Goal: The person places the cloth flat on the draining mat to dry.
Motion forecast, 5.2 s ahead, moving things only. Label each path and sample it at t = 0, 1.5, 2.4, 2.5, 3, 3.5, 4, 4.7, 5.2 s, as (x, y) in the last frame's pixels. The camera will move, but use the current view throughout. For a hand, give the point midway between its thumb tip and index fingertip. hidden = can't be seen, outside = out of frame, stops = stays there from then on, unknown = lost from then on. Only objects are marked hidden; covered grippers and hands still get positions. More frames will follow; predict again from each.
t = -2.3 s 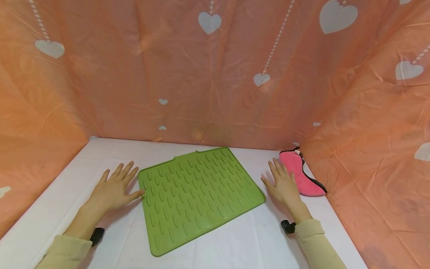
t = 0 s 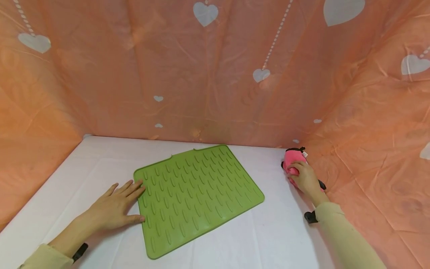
pink cloth with black trim: (296, 164) (241, 150) (197, 182) (196, 182) (198, 183) (197, 184) (204, 190) stops
left hand: (143, 203) (143, 204) (144, 204) (143, 204) (143, 203) (147, 199) (167, 170) (183, 172) (187, 172)
right hand: (286, 173) (242, 156) (200, 191) (198, 195) (195, 204) (198, 195) (210, 174) (201, 173) (200, 172)

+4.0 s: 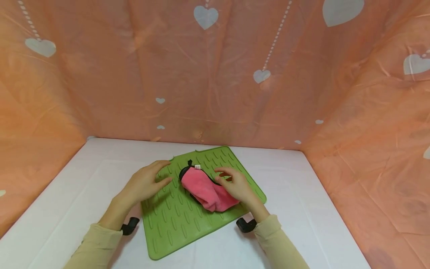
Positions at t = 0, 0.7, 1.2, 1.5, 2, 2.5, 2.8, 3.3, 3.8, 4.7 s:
pink cloth with black trim: (206, 191) (205, 190) (205, 191) (205, 191) (206, 189) (214, 183) (217, 183) (215, 182) (207, 181) (205, 186)
left hand: (169, 171) (185, 173) (188, 173) (189, 172) (188, 167) (184, 172) (183, 178) (182, 168) (170, 162) (163, 190)
right hand: (212, 175) (202, 174) (202, 173) (200, 172) (204, 168) (223, 160) (229, 161) (232, 160) (229, 160) (230, 177)

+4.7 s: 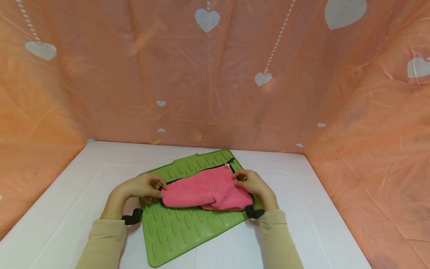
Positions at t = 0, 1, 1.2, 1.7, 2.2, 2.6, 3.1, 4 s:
pink cloth with black trim: (206, 190) (201, 180) (201, 181) (201, 181) (203, 181) (201, 178) stops
left hand: (163, 193) (156, 170) (158, 173) (158, 183) (163, 175) (157, 172) (155, 176) (181, 193)
right hand: (231, 181) (222, 170) (222, 172) (228, 178) (230, 175) (233, 168) (229, 172) (203, 199)

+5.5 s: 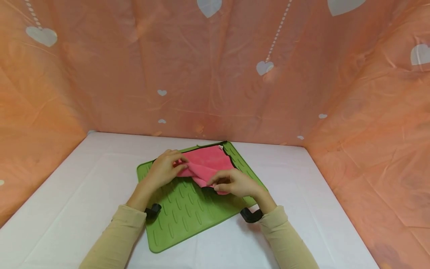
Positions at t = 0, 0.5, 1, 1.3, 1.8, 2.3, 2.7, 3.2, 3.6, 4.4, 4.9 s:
pink cloth with black trim: (205, 167) (205, 171) (205, 167) (205, 169) (205, 168) (204, 167) (205, 170) (206, 172) (206, 173) (206, 171) (206, 179)
left hand: (186, 165) (188, 169) (186, 173) (187, 177) (185, 175) (182, 163) (183, 169) (183, 177) (185, 183) (182, 180) (177, 184)
right hand: (209, 188) (218, 188) (196, 195) (195, 203) (197, 195) (208, 181) (207, 195) (222, 173) (239, 170) (237, 166) (240, 173)

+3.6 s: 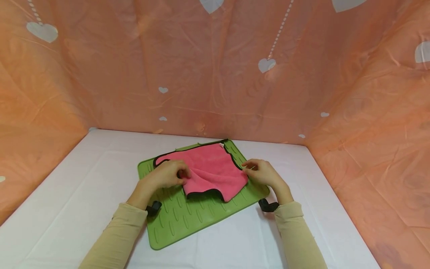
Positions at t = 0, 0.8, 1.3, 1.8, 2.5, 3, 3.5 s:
pink cloth with black trim: (207, 171) (207, 170) (207, 177) (206, 178) (205, 180) (205, 184) (204, 184)
left hand: (186, 181) (182, 178) (178, 182) (167, 176) (166, 185) (164, 194) (160, 169)
right hand: (240, 169) (238, 165) (241, 172) (240, 173) (240, 174) (240, 179) (233, 172)

